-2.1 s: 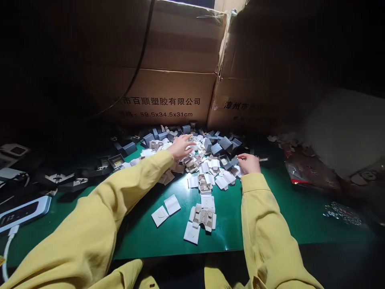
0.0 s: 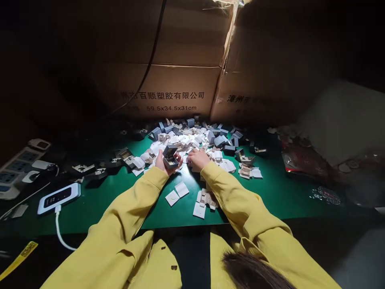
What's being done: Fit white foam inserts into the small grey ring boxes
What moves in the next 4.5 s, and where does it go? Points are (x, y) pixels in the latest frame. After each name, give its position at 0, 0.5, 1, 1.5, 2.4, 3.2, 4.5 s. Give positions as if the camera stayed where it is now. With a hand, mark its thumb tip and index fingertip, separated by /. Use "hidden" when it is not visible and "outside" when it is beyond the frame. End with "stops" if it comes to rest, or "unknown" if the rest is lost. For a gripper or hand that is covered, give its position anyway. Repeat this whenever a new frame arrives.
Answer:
small grey ring box: hidden (179, 157) (192, 156) (195, 159) (196, 157) (198, 158) (188, 149)
white folded box insert: hidden (201, 149) (203, 152) (198, 158) (196, 159) hidden (191, 166)
right hand: (189, 164)/(189, 163) (202, 148)/(199, 148) (209, 151)/(205, 150) (203, 155)/(198, 154) (200, 156)/(198, 154) (196, 159)/(198, 161) (193, 166)/(192, 166)

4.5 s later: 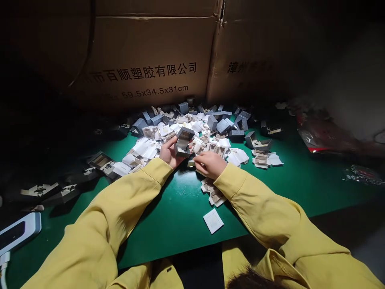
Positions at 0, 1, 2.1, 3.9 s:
small grey ring box: (185, 142) (196, 153) (194, 159) (184, 156)
white folded box insert: (192, 163) (199, 150) (195, 159) (187, 156)
left hand: (177, 137)/(188, 135) (193, 148)/(199, 142) (198, 154)/(199, 150) (188, 148)/(195, 148)
right hand: (195, 163)/(193, 163) (204, 150)/(200, 146) (201, 151)/(196, 147) (203, 146)/(202, 139)

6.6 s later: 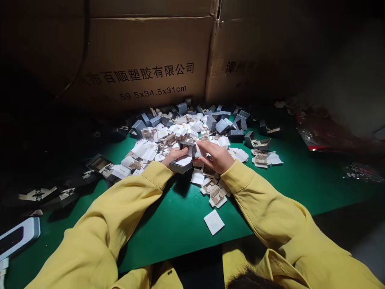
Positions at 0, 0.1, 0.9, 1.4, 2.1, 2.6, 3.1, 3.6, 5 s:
right hand: (200, 156)/(195, 143) (201, 156)/(195, 144) (200, 152)/(201, 141) (200, 153)/(200, 141) (195, 159)/(194, 145) (193, 162)/(192, 150) (192, 164)/(191, 152) (192, 166)/(195, 154) (194, 165)/(191, 162)

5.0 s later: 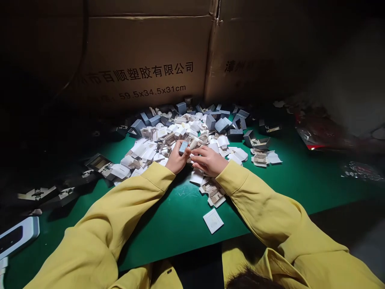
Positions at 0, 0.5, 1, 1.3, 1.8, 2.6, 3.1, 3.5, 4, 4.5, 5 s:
white folded box insert: (190, 158) (184, 151) (187, 156) (193, 156) (195, 158) (196, 161) (196, 161) (195, 160) (195, 160) hidden hidden
left hand: (189, 149)/(188, 147) (177, 140)/(184, 144) (181, 143)/(185, 145) (190, 149)/(188, 146) (192, 149)/(189, 148) (193, 150)/(190, 150) (194, 152)/(191, 150) (193, 149)/(190, 149) (193, 149)/(190, 150) (190, 147)/(189, 149) (185, 143)/(187, 148)
right hand: (193, 164)/(191, 162) (193, 163)/(186, 155) (192, 165)/(189, 158) (190, 160)/(190, 153) (191, 161)/(190, 150) (192, 164)/(189, 159) (191, 166)/(188, 159) (190, 165)/(191, 162) (192, 163)/(191, 160) (190, 163)/(190, 163) (189, 168)/(186, 160)

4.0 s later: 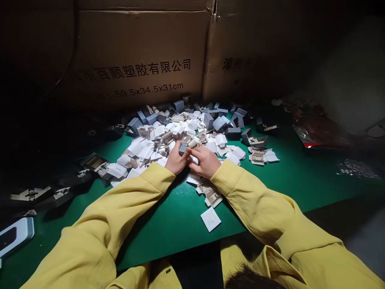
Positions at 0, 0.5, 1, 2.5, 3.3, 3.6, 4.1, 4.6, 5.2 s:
white folded box insert: (192, 159) hidden hidden (183, 154) stops
left hand: (191, 148)/(188, 148) (187, 145)/(186, 147) (183, 142)/(185, 147) unknown
right hand: (189, 161)/(188, 158) (187, 162)/(187, 162) (186, 167)/(183, 159) (184, 166)/(181, 158) (188, 162)/(183, 158) (192, 159)/(185, 157) (193, 161)/(184, 158) (197, 161)/(185, 157) (190, 157)/(188, 156)

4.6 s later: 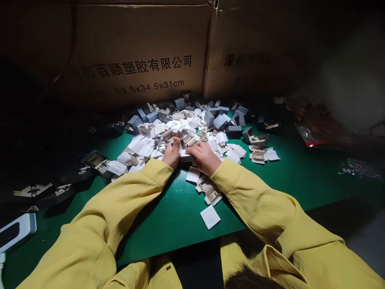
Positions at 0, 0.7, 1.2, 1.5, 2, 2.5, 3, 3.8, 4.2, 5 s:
small grey ring box: (184, 154) (183, 153) (184, 154) (184, 154) (183, 154) (191, 143) (198, 147) (199, 144) (200, 139) (234, 106)
left hand: (175, 136)/(185, 145) (171, 132)/(184, 142) (173, 135)/(184, 144) (174, 136)/(184, 144) (179, 140)/(186, 146) (184, 140)/(188, 139) (195, 157)/(196, 140) (194, 154)/(194, 137) (195, 149)/(194, 132) (240, 109)/(238, 96)
right hand: (197, 159)/(185, 155) (190, 155)/(187, 154) (192, 156)/(186, 157) (192, 157)/(188, 158) (186, 165)/(184, 160) (190, 155)/(190, 147) (197, 149)/(195, 149) (199, 150)/(200, 143) (197, 148)/(196, 138) (225, 141)/(227, 134)

